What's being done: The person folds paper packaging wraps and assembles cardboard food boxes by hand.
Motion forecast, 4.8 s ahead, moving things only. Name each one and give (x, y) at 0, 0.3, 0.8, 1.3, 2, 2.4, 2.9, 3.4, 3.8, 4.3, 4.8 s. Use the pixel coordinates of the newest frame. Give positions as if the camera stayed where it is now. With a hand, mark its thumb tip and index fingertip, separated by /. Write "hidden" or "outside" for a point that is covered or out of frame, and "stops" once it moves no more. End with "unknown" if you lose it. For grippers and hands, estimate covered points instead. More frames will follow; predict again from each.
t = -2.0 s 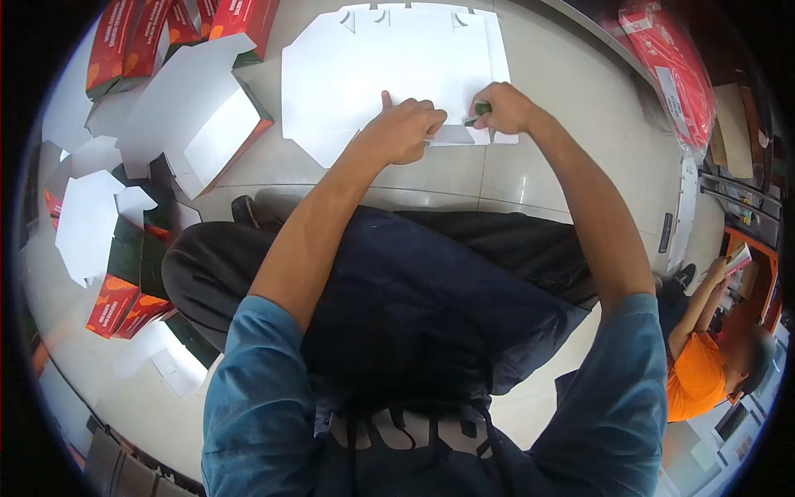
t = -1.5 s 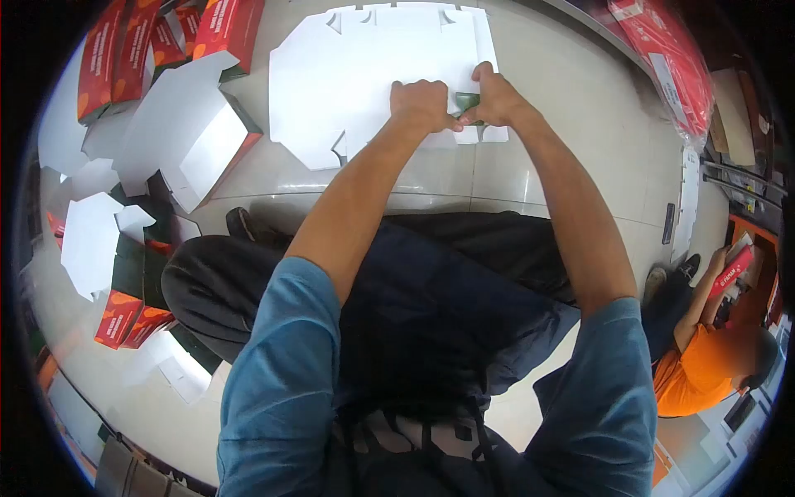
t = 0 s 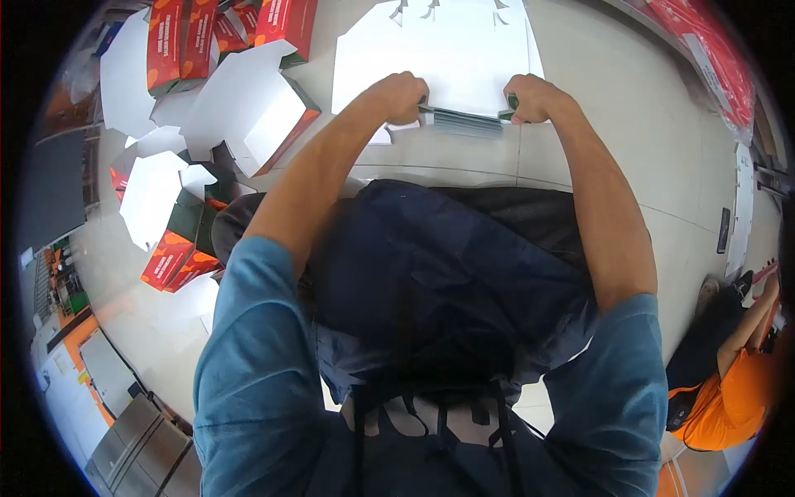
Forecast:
red and green cardboard food box blank, white inside: (441, 60) (437, 54) (434, 60) (436, 70) (417, 80) (411, 85) (410, 84) (409, 85) (409, 85) (411, 87) (430, 130)
left hand: (407, 111)/(416, 104) (412, 112)/(417, 100) (414, 115)/(412, 103) (423, 106)/(409, 60) (431, 134)/(436, 128) (431, 136)/(435, 129) (435, 139)/(439, 127) (434, 138)/(438, 126) (435, 136)/(438, 125) (436, 135)/(438, 127) (385, 82)/(395, 60)
right hand: (519, 120)/(513, 103) (517, 125)/(503, 96) (444, 138)/(445, 130) (445, 118)/(446, 120) (416, 27)/(410, 7) (401, 45)/(397, 23) (405, 45)/(397, 24) (405, 43)/(401, 29) (410, 39)/(398, 21) (415, 48)/(408, 38) (403, 97)/(403, 58)

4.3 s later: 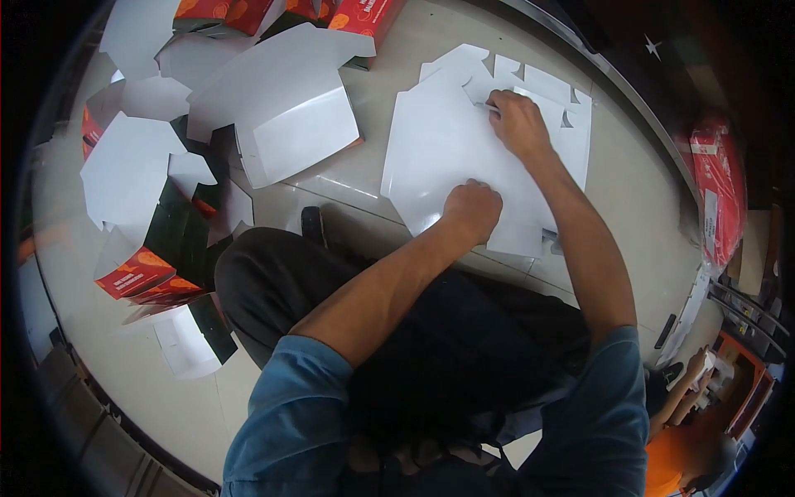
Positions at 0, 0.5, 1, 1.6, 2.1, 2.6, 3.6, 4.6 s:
red and green cardboard food box blank, white inside: (472, 157) (475, 211) (478, 183) (491, 176) (483, 189) (485, 179) (494, 188) (487, 183)
left hand: (479, 218)/(482, 208) (450, 139)/(467, 118) (472, 126)/(469, 113) (482, 108)/(486, 78) (461, 120)/(446, 93) (480, 140)/(489, 106) (492, 126)/(483, 112) (519, 191)/(550, 155)
right hand: (493, 116)/(491, 102) (463, 165)/(482, 124) (491, 142)/(512, 115) (517, 130)/(522, 113) (502, 147)/(506, 140) (474, 187)/(501, 147) (538, 152)/(545, 148) (577, 171)/(578, 136)

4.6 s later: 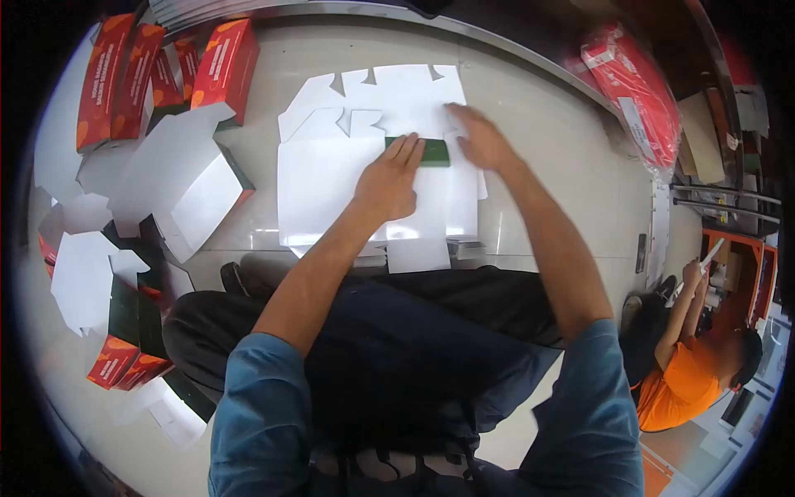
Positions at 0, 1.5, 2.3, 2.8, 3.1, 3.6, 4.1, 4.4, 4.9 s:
red and green cardboard food box blank, white inside: (373, 184) (377, 195) (363, 167) (364, 161) (368, 159) (369, 163) (393, 142) (381, 145) (370, 141)
left hand: (403, 179)/(419, 133) (387, 133)/(386, 119) (376, 247)/(356, 210) (398, 235)/(386, 220) (396, 219)/(385, 212) (395, 226)/(393, 215) (393, 191)/(381, 158) (418, 198)/(402, 188) (395, 183)/(385, 185)
right hand: (461, 136)/(448, 103) (419, 189)/(446, 143) (463, 186)/(466, 187) (461, 190)/(465, 191) (454, 193)/(467, 184) (448, 192)/(463, 178) (460, 199)/(461, 189) (467, 188)/(463, 179) (463, 174)/(465, 172)

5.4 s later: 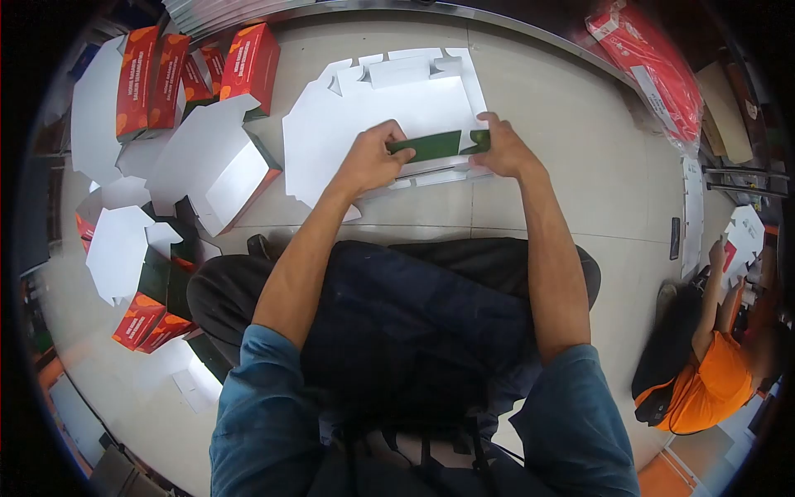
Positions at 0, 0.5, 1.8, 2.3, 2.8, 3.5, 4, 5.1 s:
red and green cardboard food box blank, white inside: (380, 109) (357, 133) (315, 170) (338, 106) (353, 164) (307, 145) (293, 96) (341, 112)
left hand: (411, 153)/(402, 148) (366, 129)/(373, 131) (301, 75)/(334, 62) (359, 103)/(381, 100) (447, 187)/(451, 156) (361, 106)/(362, 90) (365, 119)/(349, 93) (359, 146)/(356, 88)
right hand: (474, 156)/(482, 118) (434, 121)/(435, 98) (359, 168)/(335, 125) (389, 133)/(394, 84) (444, 120)/(422, 89) (411, 158)/(386, 121) (398, 150)/(397, 109) (387, 140)/(390, 112)

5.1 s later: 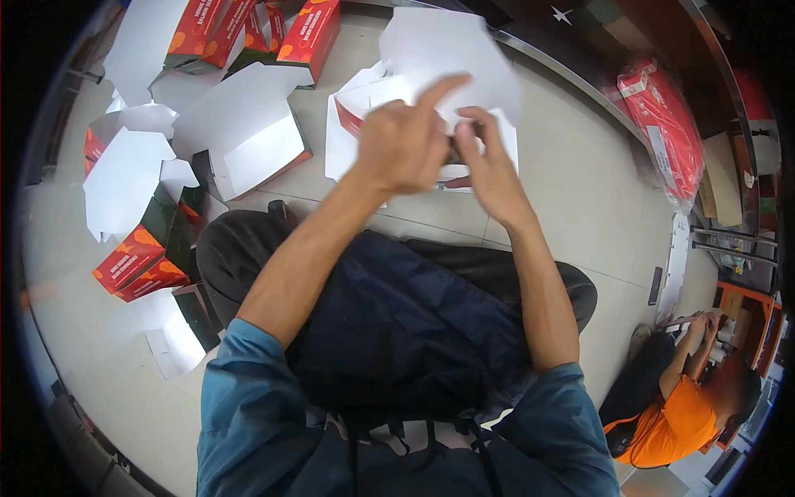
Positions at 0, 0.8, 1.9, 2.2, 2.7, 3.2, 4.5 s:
red and green cardboard food box blank, white inside: (435, 99) (580, 148) stops
red and green cardboard food box blank, white inside: (345, 155) (418, 127) (394, 153) (397, 148) (410, 139) (421, 153) (401, 125)
left hand: (439, 134)/(455, 84) (446, 169)/(435, 177) (450, 139)/(454, 138) (455, 139)/(458, 144) (444, 86)/(449, 92) (443, 78)/(431, 63) (447, 83)/(455, 86)
right hand: (457, 138)/(459, 115) (528, 150)/(537, 137) (465, 138)/(462, 128) (466, 126)/(458, 123) (434, 136)/(459, 100) (436, 139)/(451, 108) (505, 159)/(481, 119)

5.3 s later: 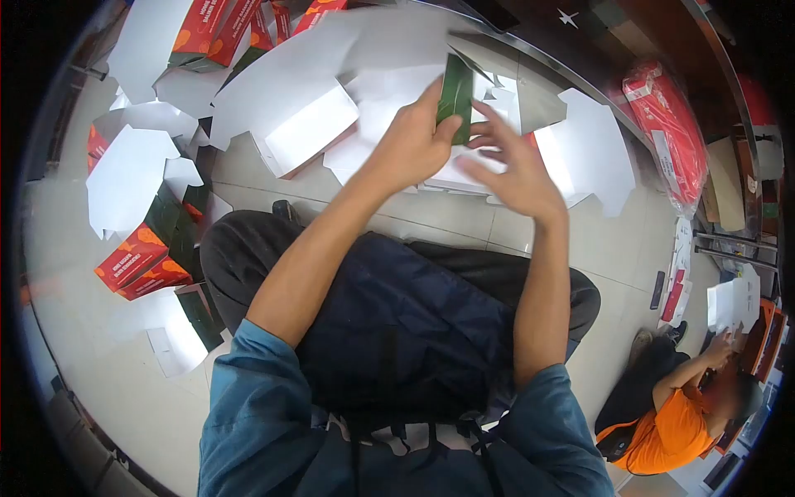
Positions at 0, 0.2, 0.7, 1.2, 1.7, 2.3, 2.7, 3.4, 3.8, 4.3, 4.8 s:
red and green cardboard food box blank, white inside: (397, 75) (446, 101) (439, 115) (430, 117) (264, 81) (264, 118) (264, 118) (264, 118) (258, 135) (243, 151) (243, 151)
white cardboard box blank with green flaps: (373, 143) (373, 143) (373, 143) (373, 143) (425, 131) (424, 128) (424, 126) (429, 104) (442, 113) (423, 115) (415, 112)
open red and green food box with white lid: (288, 109) (288, 109) (288, 109) (288, 109) (288, 109) (288, 109) (288, 109) (288, 109) (319, 133) (303, 155) (303, 155)
left hand: (465, 117)/(457, 93) (459, 135)/(466, 113) (421, 109)/(448, 77) (427, 109)/(456, 76) (335, 92)/(315, 84) (445, 185)/(437, 181) (442, 170)/(427, 179) (451, 119)/(443, 124) (379, 118)/(355, 110) (454, 157)/(450, 156) (440, 138)/(437, 134)
right hand: (470, 153)/(483, 105) (508, 119)/(502, 109) (469, 118)/(475, 108) (450, 133)/(448, 113) (466, 206)/(465, 184) (473, 181)/(478, 167) (504, 149)/(517, 136) (511, 133)/(530, 128) (531, 140)/(531, 128) (517, 154)/(515, 142) (506, 133)/(511, 126)

